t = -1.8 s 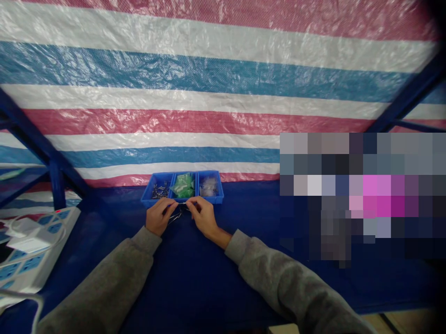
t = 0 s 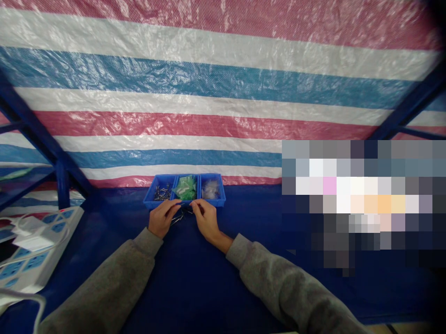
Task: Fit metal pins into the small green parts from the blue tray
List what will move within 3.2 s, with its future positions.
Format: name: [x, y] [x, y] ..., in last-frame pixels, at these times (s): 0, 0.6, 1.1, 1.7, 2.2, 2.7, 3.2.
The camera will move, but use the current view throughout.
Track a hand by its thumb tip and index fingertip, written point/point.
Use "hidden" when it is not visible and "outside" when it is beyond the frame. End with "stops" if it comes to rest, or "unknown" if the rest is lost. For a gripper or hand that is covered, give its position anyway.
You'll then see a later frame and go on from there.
right hand: [195, 204]/[190, 207] [186, 211]/[184, 212] [192, 205]/[189, 208] [190, 206]/[189, 210] [191, 205]/[189, 212] [194, 205]/[189, 205] [187, 210]/[183, 210]

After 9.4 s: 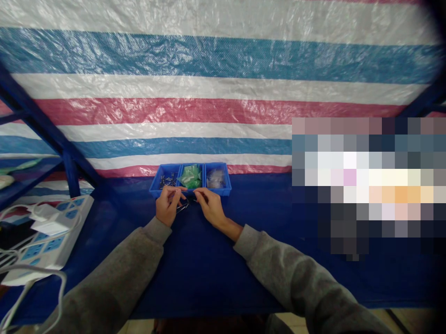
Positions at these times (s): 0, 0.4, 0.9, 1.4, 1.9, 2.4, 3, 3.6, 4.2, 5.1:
small metal pin: [190, 191] [191, 190] [192, 195] [191, 194] [190, 195] [174, 182] hidden hidden hidden hidden
left hand: [181, 193]/[181, 192] [183, 194]/[187, 189] [186, 196]/[187, 194] [186, 196]/[186, 193] [185, 198]/[187, 195] [174, 188]/[175, 183] [186, 210]/[181, 206] [187, 207]/[186, 206] [185, 198]/[185, 188] [186, 196]/[186, 197]
right hand: [198, 194]/[193, 194] [201, 193]/[195, 192] [200, 194]/[195, 192] [197, 195]/[193, 197] [196, 195]/[193, 200] [197, 197]/[194, 197] [197, 202]/[196, 203] [199, 200]/[199, 201] [195, 201]/[194, 201] [195, 197]/[192, 197]

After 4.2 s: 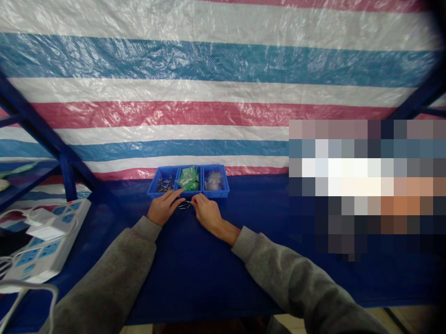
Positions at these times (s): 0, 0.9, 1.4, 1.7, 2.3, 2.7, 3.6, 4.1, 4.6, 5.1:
left hand: [183, 201]/[184, 191] [184, 199]/[184, 200] [184, 200]/[185, 198] [178, 197]/[182, 192] [185, 201]/[180, 198] [183, 200]/[181, 196] [181, 197]/[181, 199] [184, 200]/[183, 199] stops

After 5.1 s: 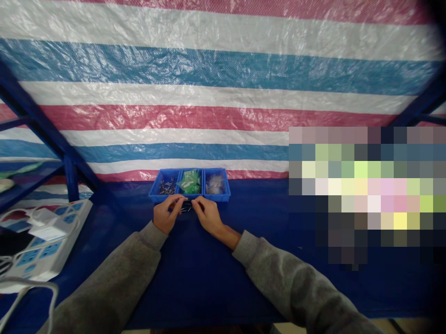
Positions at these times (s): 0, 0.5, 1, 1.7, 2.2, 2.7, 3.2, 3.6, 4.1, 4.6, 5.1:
right hand: [194, 202]/[193, 208] [196, 201]/[194, 208] [191, 205]/[188, 207] [196, 200]/[193, 202] [193, 203]/[191, 200] [192, 205]/[188, 205] [192, 204]/[189, 208] [193, 203]/[190, 207] [196, 202]/[190, 203] [190, 206]/[187, 208] [195, 201]/[191, 203]

